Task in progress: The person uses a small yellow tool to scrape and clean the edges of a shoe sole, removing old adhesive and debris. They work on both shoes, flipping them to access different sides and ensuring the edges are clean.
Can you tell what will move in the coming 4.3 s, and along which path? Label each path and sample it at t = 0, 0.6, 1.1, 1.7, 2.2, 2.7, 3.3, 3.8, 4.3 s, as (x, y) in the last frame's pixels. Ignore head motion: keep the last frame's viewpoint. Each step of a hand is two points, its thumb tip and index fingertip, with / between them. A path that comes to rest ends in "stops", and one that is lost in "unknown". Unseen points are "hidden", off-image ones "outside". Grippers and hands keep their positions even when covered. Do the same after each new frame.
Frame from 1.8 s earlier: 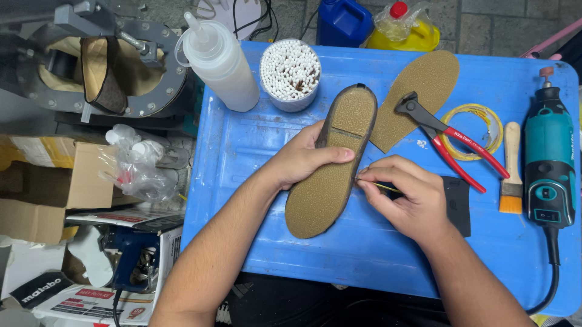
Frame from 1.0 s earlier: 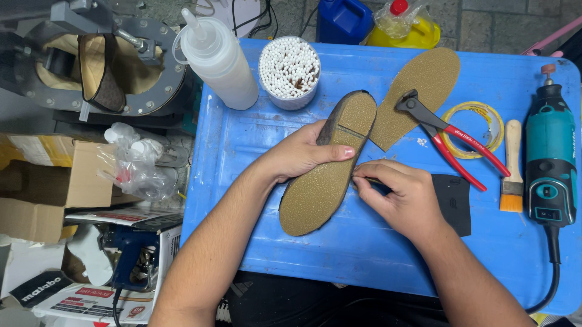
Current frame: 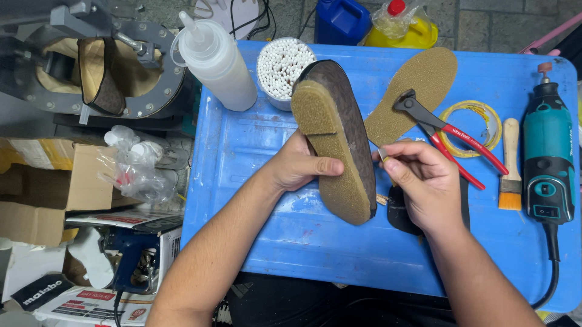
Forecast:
brown patterned flat shoe with tan sole: (336, 142) (359, 148) (362, 148) (360, 149) (359, 149) (359, 149) (361, 150) (365, 138) (355, 164)
small yellow blade tool: (384, 156) (407, 155) (413, 186) (412, 192) (414, 192) (415, 195) (422, 191) (473, 153) (453, 128)
left hand: (338, 169)/(352, 130) (359, 171)/(349, 115) (362, 176)/(355, 119) (363, 173)/(352, 119) (364, 172)/(353, 119) (364, 173)/(354, 119) (366, 172)/(354, 118) (365, 164)/(352, 124) (347, 198)/(354, 191)
right hand: (388, 164)/(387, 149) (411, 159)/(416, 147) (400, 175)/(393, 165) (395, 177)/(392, 168) (398, 177)/(394, 169) (400, 180)/(395, 173) (407, 176)/(403, 169) (503, 132)/(475, 145) (466, 127)/(452, 137)

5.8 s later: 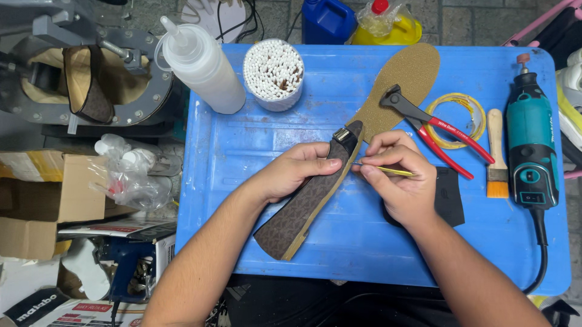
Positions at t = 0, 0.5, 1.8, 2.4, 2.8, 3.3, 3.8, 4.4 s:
small yellow blade tool: (387, 170) (374, 186) (376, 186) (378, 180) (377, 182) (377, 182) stops
left hand: (339, 162)/(349, 167) (339, 165)/(348, 169) (339, 160)/(351, 165) (339, 162)/(350, 166) (337, 162)/(348, 166) (339, 161)/(349, 166) (338, 161)/(349, 165) (332, 151)/(345, 153)
right hand: (366, 169)/(368, 164) (353, 176)/(367, 172) (352, 177)/(365, 175) (356, 173)/(367, 168) (356, 173)/(367, 170) (354, 174)/(365, 170) stops

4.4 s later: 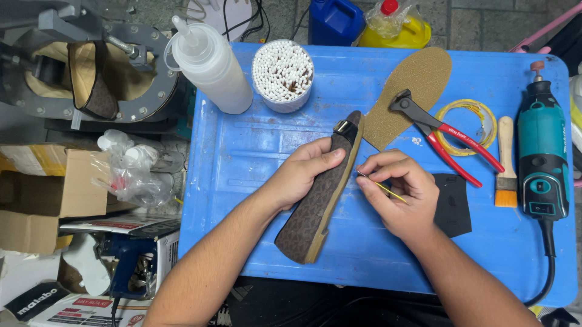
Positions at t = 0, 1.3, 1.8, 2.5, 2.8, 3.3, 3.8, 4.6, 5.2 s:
brown patterned flat shoe with tan sole: (322, 191) (339, 156) (351, 158) (341, 142) (341, 127) (334, 121) (336, 129) (361, 123) (358, 119)
small yellow blade tool: (384, 188) (383, 186) (378, 186) (390, 174) (390, 160) (428, 172) (436, 169) (439, 157) (440, 163)
left hand: (340, 151)/(353, 153) (321, 155)/(338, 129) (331, 180)/(348, 134) (335, 169)/(334, 122) (343, 166)/(335, 117) (333, 150)/(323, 112) (330, 149)/(323, 108) (358, 200)/(366, 145) (362, 199)/(361, 139)
right hand: (362, 180)/(375, 176) (358, 188)/(367, 179) (362, 190)/(376, 182) (382, 175)/(391, 169) (391, 169)/(389, 159) (375, 221)/(416, 180) (395, 203)/(424, 180) (454, 150)/(429, 165) (426, 161)/(426, 152)

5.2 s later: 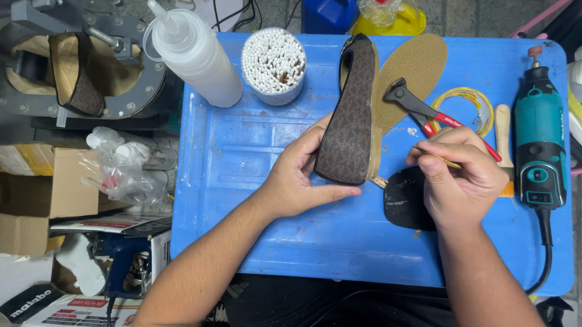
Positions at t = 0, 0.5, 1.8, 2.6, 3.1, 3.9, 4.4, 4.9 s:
brown patterned flat shoe with tan sole: (353, 114) (364, 112) (401, 96) (400, 97) (398, 95) (396, 96) (395, 96) (386, 92)
small yellow blade tool: (436, 158) (431, 157) (464, 185) (471, 176) (451, 188) (456, 189) (455, 183) (438, 182)
left hand: (357, 196)/(356, 134) (361, 195)/(355, 141) (406, 171)/(394, 123) (407, 174)/(394, 129) (403, 166)/(391, 123) (402, 168)/(387, 129) (401, 167)/(388, 125) (392, 164)/(373, 144)
right hand: (422, 156)/(422, 146) (426, 165)/(424, 155) (429, 161)/(466, 166) (444, 156)/(483, 163) (416, 166)/(452, 173) (421, 164)/(457, 173) (426, 163)/(461, 168) (410, 169)/(436, 167)

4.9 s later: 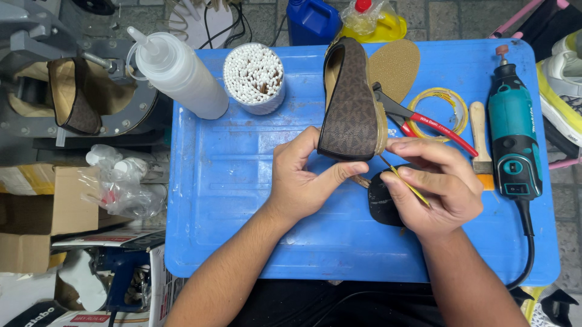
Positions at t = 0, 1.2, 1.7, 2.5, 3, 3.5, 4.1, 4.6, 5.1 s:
brown patterned flat shoe with tan sole: (351, 102) (345, 111) stops
small yellow blade tool: (406, 183) (378, 165) (380, 165) (378, 167) (379, 167) (381, 167) (382, 168) (383, 173) (382, 166)
left hand: (363, 168)/(344, 150) (360, 179)/(352, 150) (359, 178)/(351, 149) (360, 179)/(353, 152) (360, 180)/(354, 153) (361, 179)/(355, 154) (361, 181)/(358, 158) stops
right hand: (379, 172)/(402, 168) (374, 173)/(389, 156) (378, 172)/(391, 158) (376, 172)/(389, 159) (377, 172)/(389, 159) (378, 171)/(392, 158) (380, 171)/(390, 162) (386, 170)/(389, 159) (384, 165)/(393, 158)

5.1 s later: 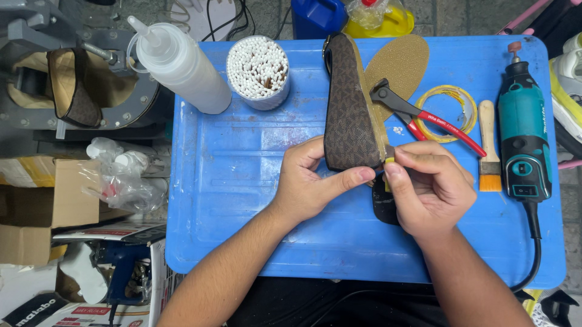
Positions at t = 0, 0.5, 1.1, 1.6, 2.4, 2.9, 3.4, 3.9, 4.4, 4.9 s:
brown patterned flat shoe with tan sole: (354, 105) (355, 108) (355, 107) (354, 105) (346, 100) stops
small yellow blade tool: (389, 163) (389, 165) (389, 164) (392, 164) (383, 157) (382, 156) stops
left hand: (368, 177)/(367, 153) (369, 178)/(369, 159) (367, 178)/(367, 161) (365, 175)/(365, 158) (355, 166)/(357, 146) (356, 164)/(359, 145) (357, 163)/(360, 148) (355, 165)/(357, 152) (353, 164)/(353, 145) (352, 162)/(354, 146)
right hand: (391, 162)/(401, 156) (391, 164)/(398, 158) (390, 166)/(399, 162) (400, 156)/(410, 154) (385, 160)/(393, 150) (385, 159)/(391, 149) (382, 159)/(389, 154) stops

